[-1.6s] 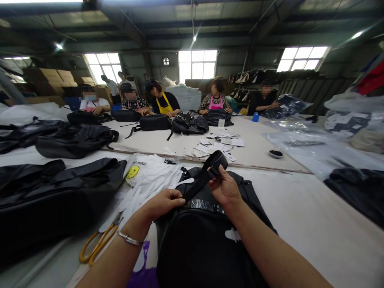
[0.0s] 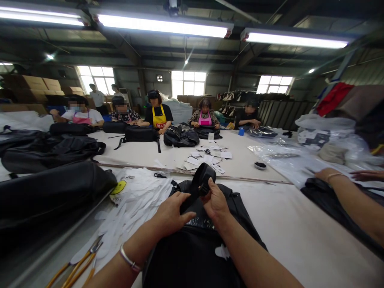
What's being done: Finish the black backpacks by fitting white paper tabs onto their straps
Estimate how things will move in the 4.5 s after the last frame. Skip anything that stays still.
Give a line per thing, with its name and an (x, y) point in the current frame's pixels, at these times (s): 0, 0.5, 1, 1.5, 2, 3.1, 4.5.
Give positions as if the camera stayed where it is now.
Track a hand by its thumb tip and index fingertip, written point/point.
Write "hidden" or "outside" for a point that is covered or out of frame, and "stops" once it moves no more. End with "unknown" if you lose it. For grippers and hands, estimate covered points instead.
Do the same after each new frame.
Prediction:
black backpack: (198, 238) (197, 250) (195, 252) (194, 256) (195, 252) (202, 237) (203, 250)
left hand: (194, 213)/(192, 199) (183, 207)/(184, 210) (178, 213)/(179, 219) (171, 221)/(172, 217) (179, 211)/(179, 214) (201, 181)/(199, 183) (160, 206)/(157, 216)
right hand: (209, 178)/(207, 181) (205, 181)/(202, 182) (209, 179)/(208, 178) (205, 181)/(203, 182) (209, 180)/(207, 179) (197, 188)/(192, 182) (179, 213)/(173, 206)

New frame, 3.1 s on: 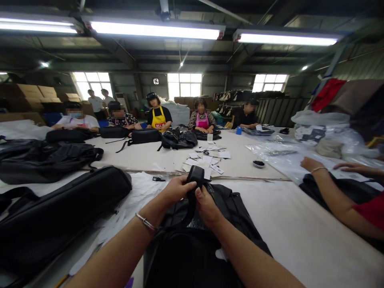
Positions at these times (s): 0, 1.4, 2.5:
black backpack: (201, 240) (206, 253) (220, 206)
left hand: (198, 183)/(197, 185) (158, 211)/(155, 221) (151, 193)/(150, 198)
right hand: (194, 191)/(190, 184) (178, 217)/(171, 209) (177, 220)/(170, 214)

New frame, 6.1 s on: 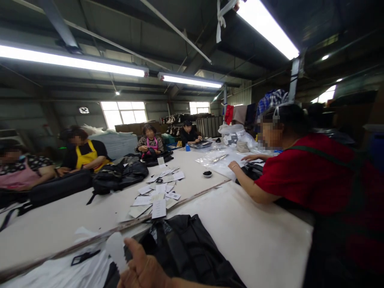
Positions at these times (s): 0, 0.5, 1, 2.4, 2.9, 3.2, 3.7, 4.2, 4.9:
black backpack: (177, 258) outside outside hidden hidden (165, 278) outside outside outside

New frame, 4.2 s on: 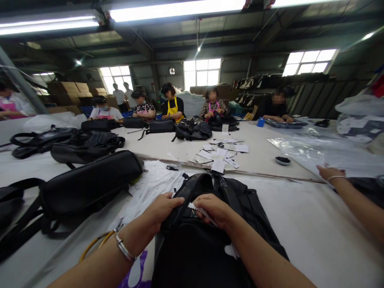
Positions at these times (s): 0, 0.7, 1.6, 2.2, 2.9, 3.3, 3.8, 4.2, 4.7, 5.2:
black backpack: (210, 234) (216, 226) (210, 227) (203, 243) (202, 240) (202, 240) (202, 240) (202, 240) stops
white paper tab: (197, 210) (190, 207) (204, 237) (194, 220) (188, 196) (182, 198) (182, 200) (184, 203) stops
left hand: (186, 201)/(184, 201) (188, 198)/(186, 199) (192, 210)/(190, 213) (184, 201)/(181, 207) (185, 201)/(184, 207) (183, 199)/(188, 207) (183, 202)/(188, 210) (183, 203)/(188, 211) (183, 203)/(188, 210) (184, 205)/(192, 212)
right hand: (193, 204)/(194, 209) (191, 210)/(194, 214) (184, 196)/(185, 198) (198, 217)/(185, 213) (191, 198)/(192, 201) (187, 201)/(186, 200) (188, 205)/(180, 194) (188, 204)/(181, 196) (187, 203)/(183, 197) (185, 199)/(183, 202)

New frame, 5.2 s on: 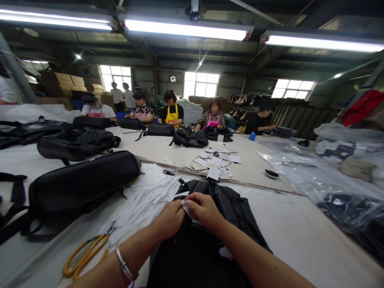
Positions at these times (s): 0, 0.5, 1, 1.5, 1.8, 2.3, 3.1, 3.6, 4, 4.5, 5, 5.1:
black backpack: (204, 238) (201, 239) (202, 242) (204, 247) (204, 249) (205, 248) (207, 248) (208, 252) (207, 251) (210, 254) (214, 260) (213, 260)
white paper tab: (185, 206) (184, 208) (188, 206) (188, 209) (187, 210) (185, 209) hidden hidden (181, 211) (189, 220) stops
left hand: (187, 207)/(193, 215) (186, 208)/(190, 216) (186, 210)/(188, 216) (189, 202)/(184, 216) (185, 200)/(181, 214) (184, 213)/(177, 222) (189, 220)/(187, 234) (183, 231)/(181, 245) (173, 220)/(172, 234) (200, 268)/(204, 287) outside outside
right hand: (187, 202)/(185, 204) (185, 204)/(184, 207) (191, 195)/(191, 201) (189, 206)/(192, 216) (191, 209)/(195, 218) (202, 220)/(187, 208) (180, 221)/(174, 212) (183, 226)/(175, 217) (187, 219)/(178, 209) (232, 253)/(223, 237) (228, 279)/(225, 242) (232, 276)/(227, 242)

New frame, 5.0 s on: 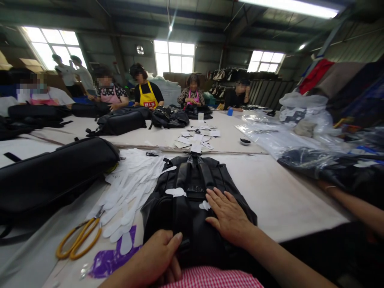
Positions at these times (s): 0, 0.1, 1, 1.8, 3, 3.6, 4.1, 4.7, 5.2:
black backpack: (197, 210) (196, 210) (195, 200) (195, 200) (195, 200) (195, 200) (197, 199) (197, 194) (197, 194)
left hand: (184, 234)/(183, 259) (181, 231)/(174, 255) (162, 183)/(160, 186) (135, 168)/(130, 171) (172, 203)/(176, 186) (166, 207)/(166, 205) (166, 200)/(152, 194) (164, 199)/(153, 188) (165, 199)/(152, 181)
right hand: (209, 219)/(205, 196) (211, 216)/(207, 195) (225, 194)/(223, 196) (225, 196)/(224, 198) (227, 194)/(225, 196) (231, 198)/(231, 194) (231, 201)/(239, 190) (233, 201)/(236, 190) (239, 202)/(243, 186)

